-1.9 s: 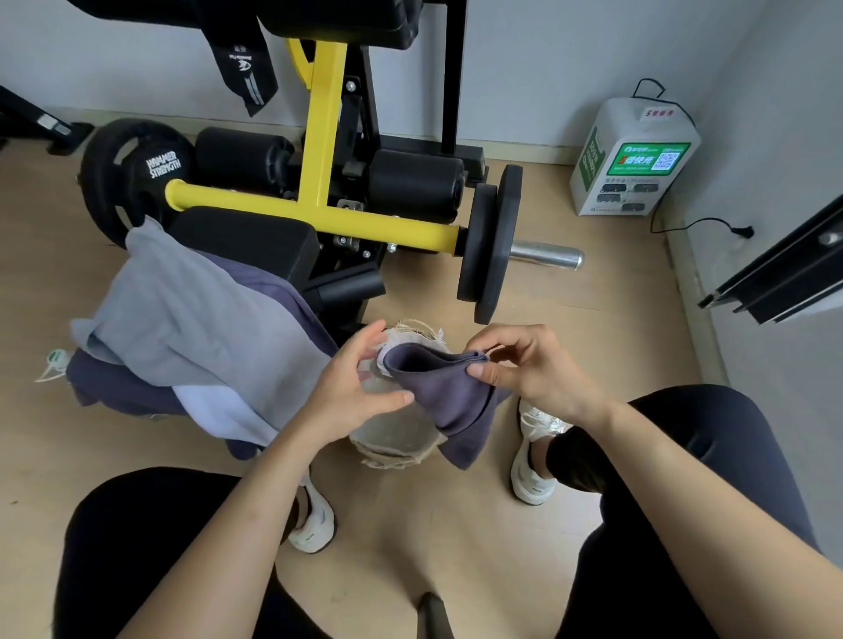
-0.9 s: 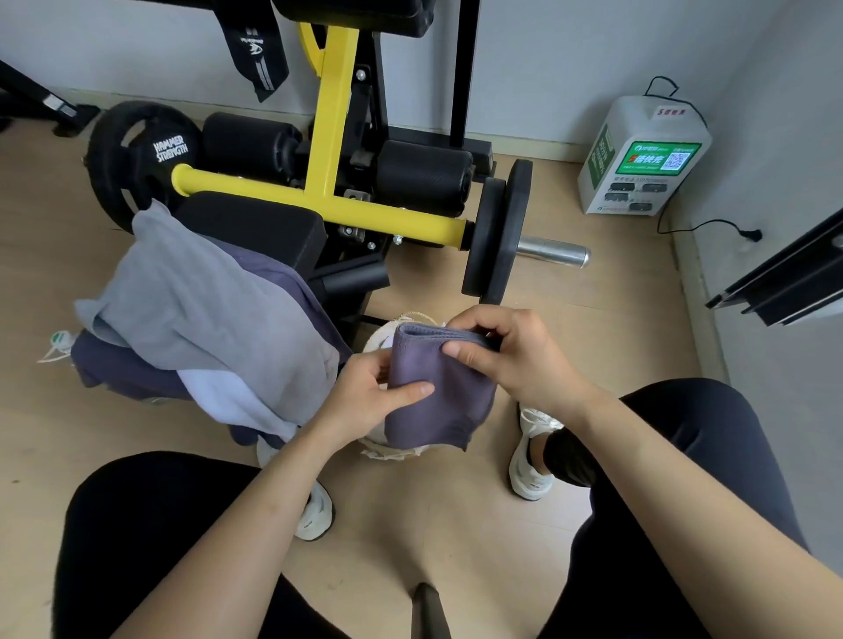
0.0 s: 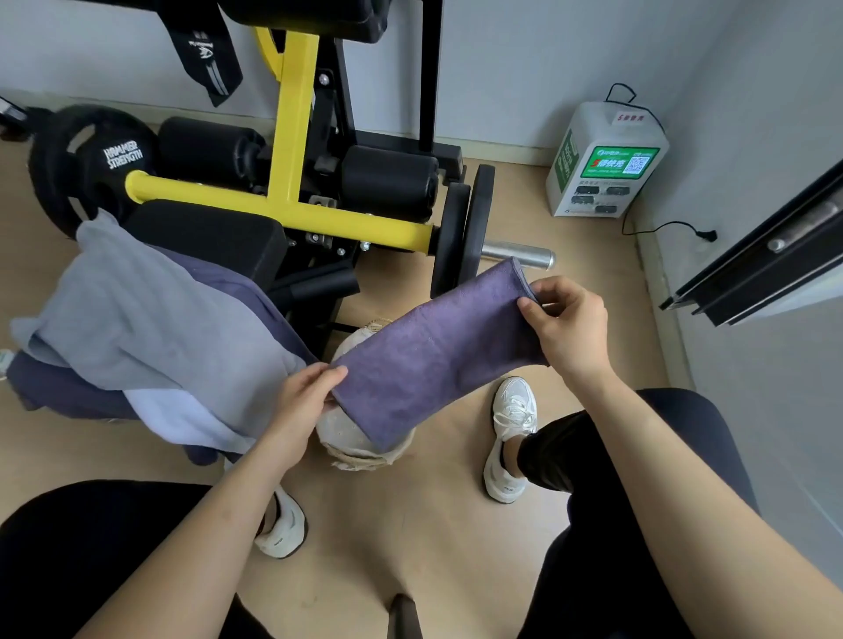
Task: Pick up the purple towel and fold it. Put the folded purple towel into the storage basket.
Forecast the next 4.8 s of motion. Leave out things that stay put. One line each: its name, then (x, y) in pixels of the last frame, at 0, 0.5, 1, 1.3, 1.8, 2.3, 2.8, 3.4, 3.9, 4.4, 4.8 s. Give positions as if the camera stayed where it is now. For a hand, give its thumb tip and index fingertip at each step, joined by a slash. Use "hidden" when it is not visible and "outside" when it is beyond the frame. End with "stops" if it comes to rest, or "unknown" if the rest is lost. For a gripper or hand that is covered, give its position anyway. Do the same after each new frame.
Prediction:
purple towel: (439, 353) (408, 363) (394, 365) (381, 382) (381, 377) (387, 378) (396, 399) (383, 389) (383, 411) (372, 394) (372, 391)
left hand: (344, 369)/(351, 368) (365, 361)/(370, 350) (392, 368)/(382, 351) (366, 356)/(377, 344) (328, 341)/(347, 333) (349, 383)/(342, 318) (386, 439)/(377, 345) (387, 392)/(372, 348) (384, 415)/(368, 379) (379, 408)/(352, 383) (382, 402)/(354, 390)
right hand: (526, 300)/(525, 297) (443, 356)/(437, 343) (410, 396)/(384, 378) (431, 356)/(440, 338) (430, 363)/(419, 357) (428, 378)/(414, 321) (422, 431)/(398, 348) (415, 407)/(392, 378) (400, 430)/(381, 385) (405, 383)/(405, 351) (423, 397)/(413, 363)

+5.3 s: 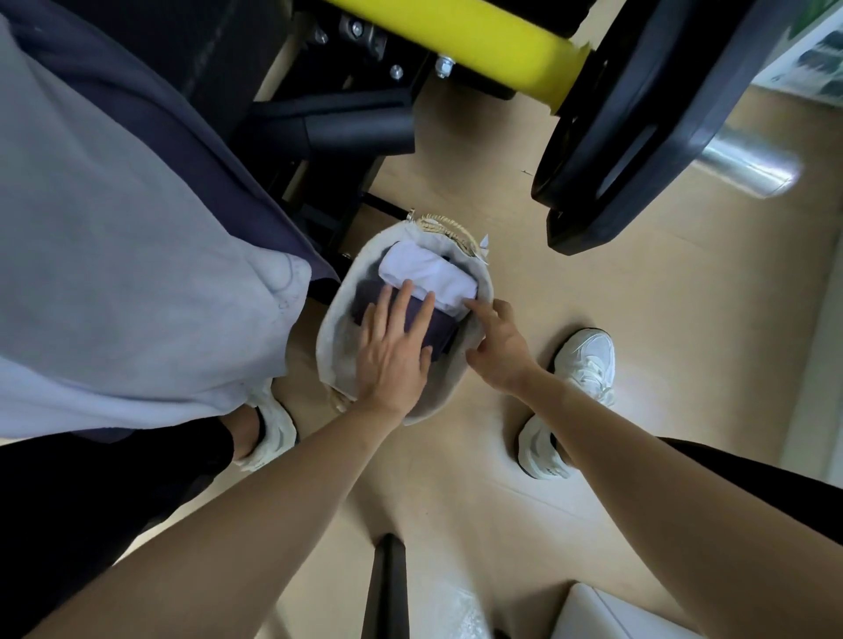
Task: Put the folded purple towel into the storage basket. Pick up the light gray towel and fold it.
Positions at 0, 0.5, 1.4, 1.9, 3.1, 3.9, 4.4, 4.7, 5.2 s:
light gray towel: (119, 264) (119, 264) (86, 163) (112, 135) (370, 424) (372, 337) (366, 311) (383, 308) (420, 319)
left hand: (426, 352)/(424, 296) (436, 335)/(444, 289) outside outside (433, 527)/(424, 528) (219, 327)/(183, 397) (37, 263)/(102, 328) (3, 205)/(50, 312) (359, 370)/(340, 408)
right hand: (477, 352)/(469, 301) (480, 349)/(468, 301) (206, 253)/(217, 230) (89, 97)/(81, 87) (517, 473)/(507, 395) (459, 445)/(497, 388) (593, 359)/(574, 360) (665, 365)/(621, 339) (549, 387)/(543, 332)

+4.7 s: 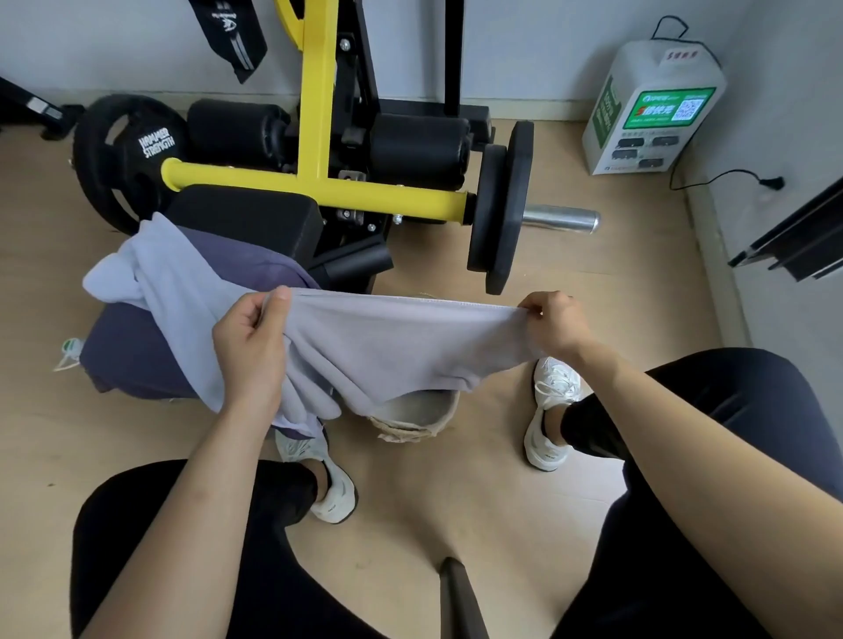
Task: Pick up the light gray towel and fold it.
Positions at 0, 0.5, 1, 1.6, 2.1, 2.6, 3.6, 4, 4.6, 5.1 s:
light gray towel: (395, 349) (419, 344) (426, 384) (430, 333) (426, 348) (426, 355) (403, 339) (413, 319) (432, 333) (412, 345)
left hand: (280, 290)/(286, 323) (387, 321)/(383, 342) (405, 348)/(401, 353) (373, 305)/(380, 311) (408, 328)/(413, 317) (420, 337)/(417, 311) (295, 312)/(296, 305) (290, 298)/(294, 291) (363, 319)/(365, 317) (411, 333)/(404, 319)
right hand: (538, 317)/(517, 314) (463, 320)/(455, 301) (461, 319)/(464, 320) (494, 292)/(483, 288) (431, 312)/(439, 309) (422, 303)/(435, 313) (521, 313)/(517, 316) (527, 266)/(526, 263) (482, 281)/(488, 293) (431, 336)/(409, 321)

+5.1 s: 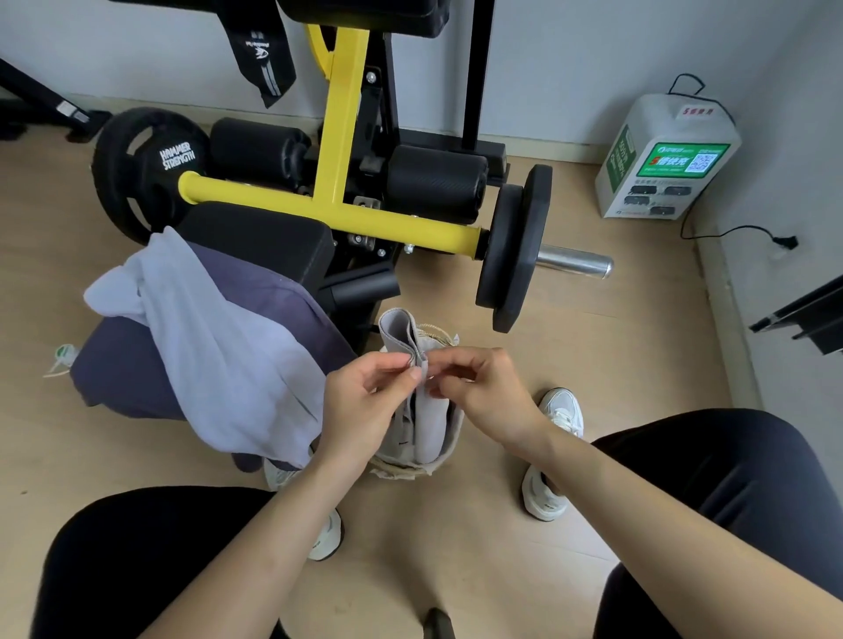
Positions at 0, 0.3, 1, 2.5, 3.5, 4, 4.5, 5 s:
light gray towel: (416, 389) (409, 380) (413, 390) (397, 354) (414, 367) (404, 344) (416, 355) (411, 368)
left hand: (417, 375)/(411, 360) (401, 369)/(398, 359) (360, 373)/(364, 349) (290, 316)/(292, 316) (422, 367)/(401, 353) (367, 334)/(369, 314) (379, 386)/(377, 310) (408, 396)/(400, 327)
right hand: (437, 380)/(416, 363) (450, 359)/(431, 341) (457, 347)/(454, 342) (497, 338)/(503, 347) (439, 346)/(414, 344) (437, 356)/(448, 299) (454, 370)/(450, 302) (419, 403)/(427, 332)

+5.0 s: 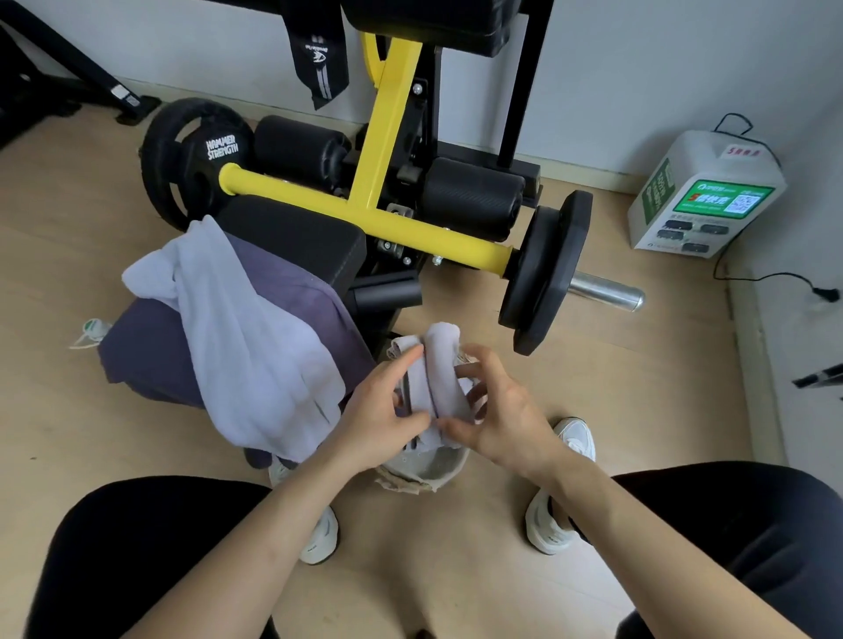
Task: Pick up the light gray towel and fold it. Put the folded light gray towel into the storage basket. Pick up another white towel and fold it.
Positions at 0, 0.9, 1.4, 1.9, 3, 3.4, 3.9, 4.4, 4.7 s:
light gray towel: (436, 385) (410, 429) (400, 446) (400, 448) (416, 449) stops
white towel: (244, 343) (244, 343) (244, 343) (244, 343) (128, 352) (42, 335) (14, 456) hidden outside
left hand: (429, 413)/(427, 341) (414, 447)/(403, 424) (393, 476)/(388, 452) (393, 479)/(388, 445) (228, 381)/(215, 359) (232, 378)/(221, 362) (323, 317)/(320, 253) (396, 355)/(351, 357) (395, 344)/(370, 355)
right hand: (440, 421)/(456, 349) (429, 451)/(403, 415) (424, 460)/(400, 444) (427, 470)/(404, 454) (306, 331)/(317, 339) (306, 245)/(325, 240) (395, 301)/(364, 291) (521, 331)/(526, 307) (559, 399)/(545, 395)

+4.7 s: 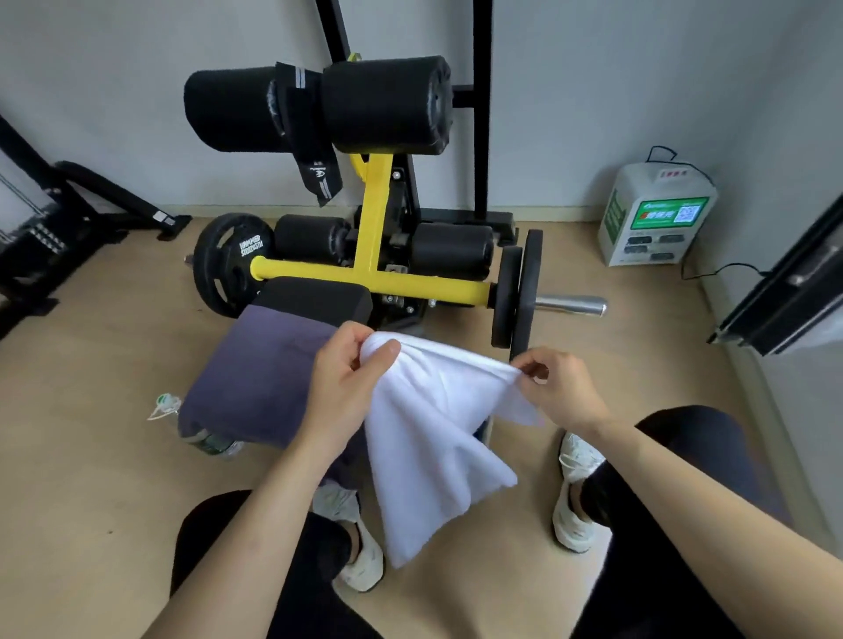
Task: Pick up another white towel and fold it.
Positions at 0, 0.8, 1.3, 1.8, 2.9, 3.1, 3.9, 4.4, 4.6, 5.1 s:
white towel: (428, 428) (420, 490) (424, 478) (423, 435) (395, 412) (404, 419) (428, 457) (454, 431) (464, 409) (457, 418)
left hand: (392, 345)/(379, 357) (425, 431)/(422, 446) (422, 424)/(418, 449) (357, 392)/(355, 424) (310, 390)/(325, 409) (304, 391)/(320, 409) (418, 418)/(425, 435) (402, 444)/(399, 449) (386, 444)/(392, 443) (380, 409)/(389, 412)
right hand: (527, 382)/(515, 380) (442, 465)/(445, 459) (459, 445)/(458, 443) (483, 418)/(476, 405) (461, 392)/(468, 371) (481, 380)/(484, 373) (426, 421)/(414, 403) (479, 372)/(481, 379) (513, 342)/(511, 348) (517, 352)/(514, 354)

